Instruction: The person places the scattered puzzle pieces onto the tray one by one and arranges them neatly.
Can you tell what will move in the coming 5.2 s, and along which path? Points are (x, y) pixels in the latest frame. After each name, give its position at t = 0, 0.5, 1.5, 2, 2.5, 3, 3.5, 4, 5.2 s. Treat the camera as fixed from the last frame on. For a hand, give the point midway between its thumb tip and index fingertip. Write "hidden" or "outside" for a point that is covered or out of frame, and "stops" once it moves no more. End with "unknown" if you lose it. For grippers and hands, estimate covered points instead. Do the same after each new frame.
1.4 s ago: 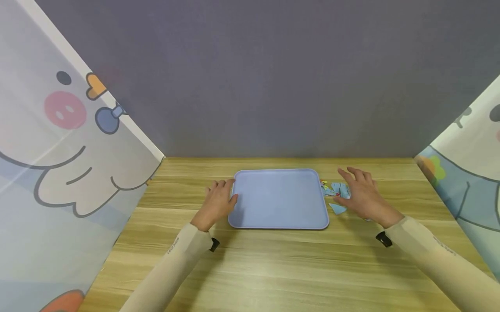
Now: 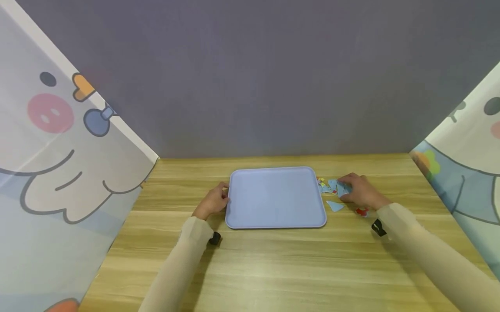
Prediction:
blue puzzle piece with red spot: (333, 185) (333, 185) (331, 185) (330, 184) (331, 184) (332, 185) (332, 185) (334, 181) (303, 178)
right hand: (344, 192) (343, 192) (336, 190) (333, 189) (331, 187) (332, 188) (333, 190) (337, 185) (305, 182)

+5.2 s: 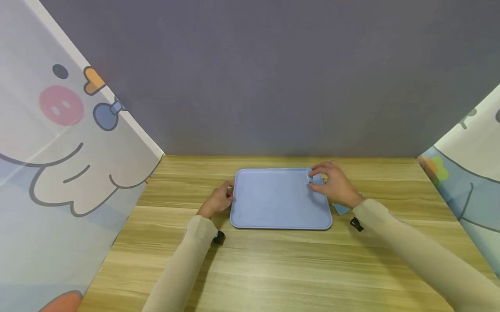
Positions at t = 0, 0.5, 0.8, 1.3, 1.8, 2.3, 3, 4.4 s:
blue puzzle piece with red spot: (310, 179) (286, 182) (275, 185) (266, 186) (260, 189) (252, 189) (245, 187) (246, 185)
right hand: (311, 183) (286, 188) (273, 191) (264, 191) (257, 195) (251, 194) (243, 190) (294, 177)

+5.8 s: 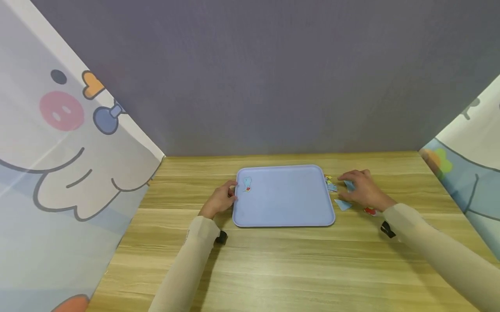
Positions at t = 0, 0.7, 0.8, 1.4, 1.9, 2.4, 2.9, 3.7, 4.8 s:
narrow plain blue puzzle piece: (349, 185) (350, 186) (349, 186) (350, 187) (350, 186) (348, 183) (337, 175) (303, 177) (270, 184)
right hand: (342, 189) (353, 193) (352, 193) (353, 190) (351, 191) (350, 186) (338, 178) (303, 180) (268, 188)

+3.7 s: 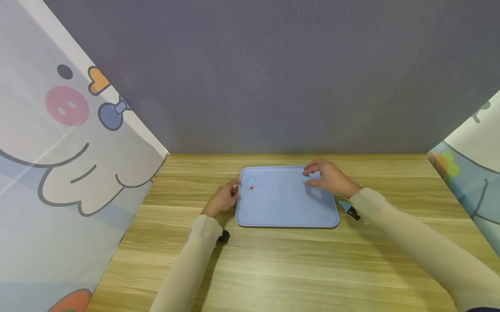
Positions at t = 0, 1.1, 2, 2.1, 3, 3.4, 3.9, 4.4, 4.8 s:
narrow plain blue puzzle piece: (307, 178) (274, 184) (262, 184) stops
right hand: (307, 180) (272, 188) (260, 188) (260, 188) (274, 183) (285, 183) (310, 179) (333, 175) (346, 178)

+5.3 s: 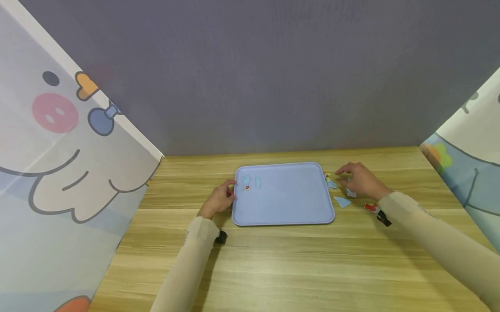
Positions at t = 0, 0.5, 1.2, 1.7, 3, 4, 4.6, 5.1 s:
blue and yellow puzzle piece: (328, 177) (329, 176) (329, 177) (336, 174) (305, 174) (277, 183) (268, 182) (268, 183)
right hand: (342, 180) (334, 185) (334, 185) (339, 178) (307, 180) (279, 190) (269, 189) (267, 188)

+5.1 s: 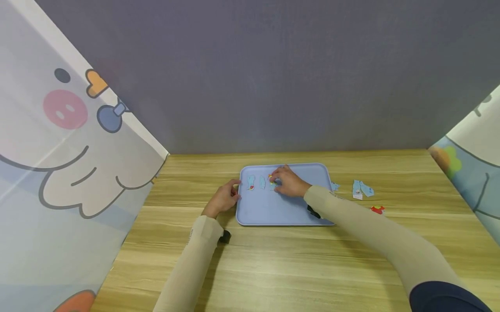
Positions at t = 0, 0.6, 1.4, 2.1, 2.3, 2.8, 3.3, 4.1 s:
small light blue puzzle piece: (335, 186) (335, 186) (335, 186) (335, 186) (335, 186) (335, 185) (340, 181) (338, 174)
right hand: (272, 188) (279, 184) (319, 175) (339, 179) (339, 185) (337, 186) (342, 184) (340, 176)

